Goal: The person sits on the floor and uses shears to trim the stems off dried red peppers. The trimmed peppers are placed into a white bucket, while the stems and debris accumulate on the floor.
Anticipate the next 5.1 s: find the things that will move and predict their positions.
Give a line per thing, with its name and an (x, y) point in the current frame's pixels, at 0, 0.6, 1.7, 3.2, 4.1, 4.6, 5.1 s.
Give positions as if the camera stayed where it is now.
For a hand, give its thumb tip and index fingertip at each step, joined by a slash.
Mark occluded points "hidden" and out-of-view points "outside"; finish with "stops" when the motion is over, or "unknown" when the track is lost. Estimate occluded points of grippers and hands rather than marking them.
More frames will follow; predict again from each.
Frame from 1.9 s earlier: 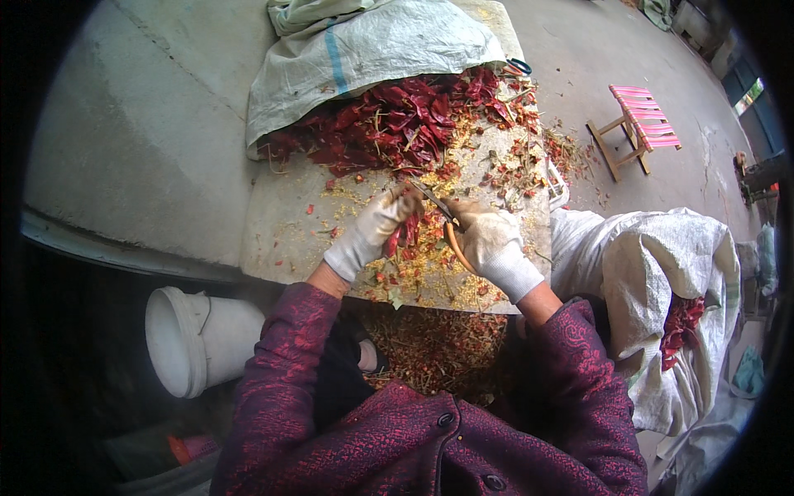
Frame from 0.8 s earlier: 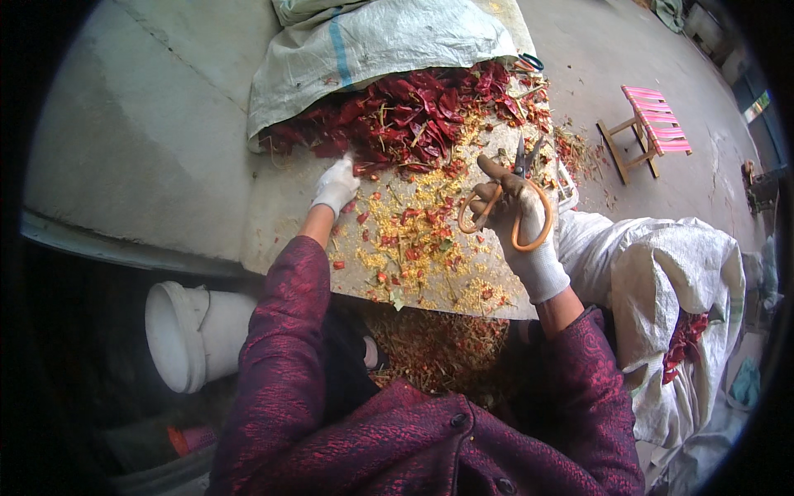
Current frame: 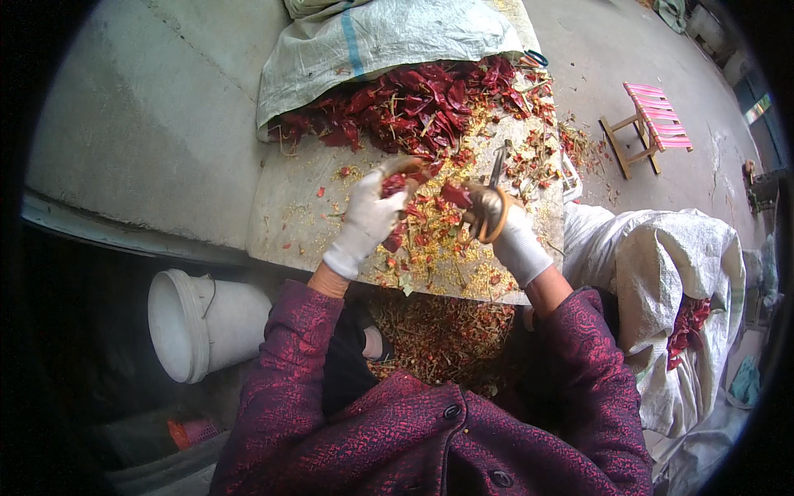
orange-handled shears: (491, 196) (471, 204) (456, 215) (500, 188) (485, 192) (462, 205) (458, 212)
handful of dried red peppers: (397, 191) (401, 185) (404, 193) (421, 171) (410, 193) (410, 196) (405, 205)
left hand: (412, 187)/(417, 164) (424, 183)/(416, 174) (434, 198)/(420, 182) (421, 183)/(405, 162) (442, 197)/(441, 175) (428, 192)/(422, 171) (428, 201)/(420, 185)
right hand: (481, 192)/(468, 188) (462, 195)/(467, 166) (466, 218)/(454, 187) (482, 183)/(479, 176) (463, 202)/(465, 170) (463, 207)/(467, 164) (467, 218)/(459, 182)

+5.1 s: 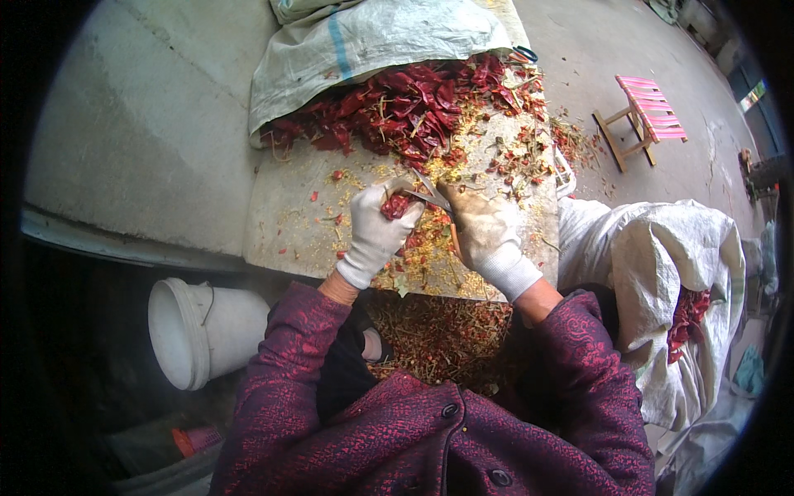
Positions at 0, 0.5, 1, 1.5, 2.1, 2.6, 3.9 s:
orange-handled shears: (449, 212) (443, 224) (515, 170) (523, 163) (528, 166) (524, 167) (488, 183)
handful of dried red peppers: (396, 207) (381, 205) (151, 301) hidden hidden hidden hidden
left hand: (418, 203)/(411, 186) (406, 194)/(394, 181) (162, 304)/(147, 293) (356, 203)/(366, 187) (381, 198)/(384, 189) (418, 181)/(410, 175) (435, 172)/(427, 159)
right hand: (459, 218)/(450, 182) (441, 227)/(443, 213) (497, 149)/(488, 152) (506, 146)/(498, 144) (508, 147)/(498, 147) (505, 153)/(496, 150) (478, 182)/(487, 153)

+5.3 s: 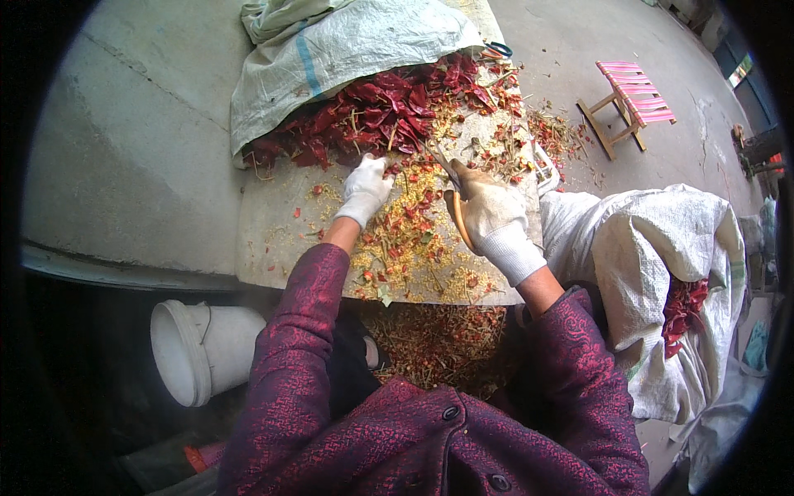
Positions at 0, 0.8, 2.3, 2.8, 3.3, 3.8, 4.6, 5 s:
orange-handled shears: (455, 192) (441, 210) (478, 179) (475, 178) (439, 207) (432, 207) (434, 221) (435, 224)
handful of dried red pepper pieces: (387, 171) (389, 173) (343, 173) (360, 164) (365, 173) (390, 192) (409, 201) (404, 202)
left hand: (393, 177)/(388, 163) (401, 180)/(399, 160) (350, 174)/(350, 169) (369, 169)/(355, 155) (383, 177)/(374, 165) (406, 194)/(397, 178) (414, 196)/(408, 187) (409, 196)/(404, 183)
right hand: (454, 191)/(459, 165) (428, 213)/(408, 217) (467, 163)/(448, 165) (454, 162)/(447, 167) (442, 204)/(444, 183) (442, 210)/(441, 180) (441, 223)/(440, 210) (427, 227)/(435, 232)

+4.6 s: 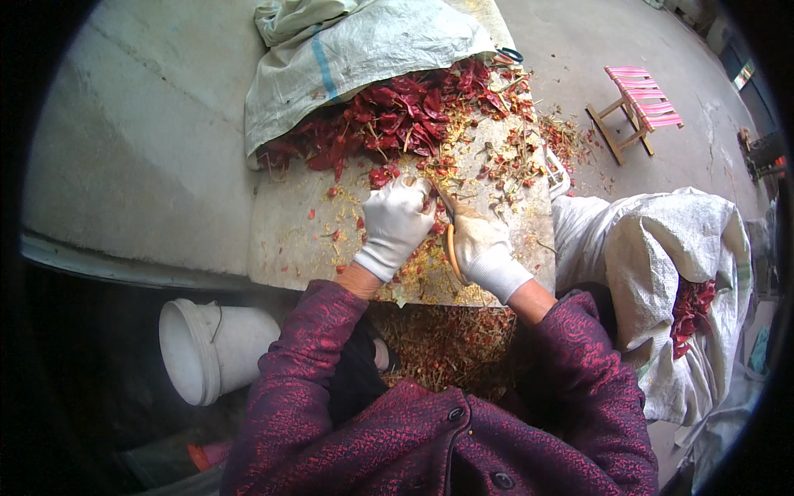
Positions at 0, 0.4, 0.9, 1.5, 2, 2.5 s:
orange-handled shears: (449, 223) (450, 226) (487, 187) (475, 190) (474, 191) (481, 187)
handful of dried red pepper pieces: (426, 203) (421, 204) (392, 204) (387, 205) (387, 196) (399, 200)
large dried red pepper: (438, 223) (438, 223) (438, 223) (404, 171) (424, 188) (406, 193)
left hand: (430, 198)/(424, 189) (425, 198)/(421, 185) (399, 211)/(397, 194) (402, 180)/(403, 180) (408, 191)/(401, 172) (420, 195)/(417, 176)
right hand: (456, 225)/(455, 213) (443, 229)/(450, 234) (474, 176)/(463, 169) (453, 190)/(454, 175) (453, 200)/(450, 184) (458, 191)/(454, 171)

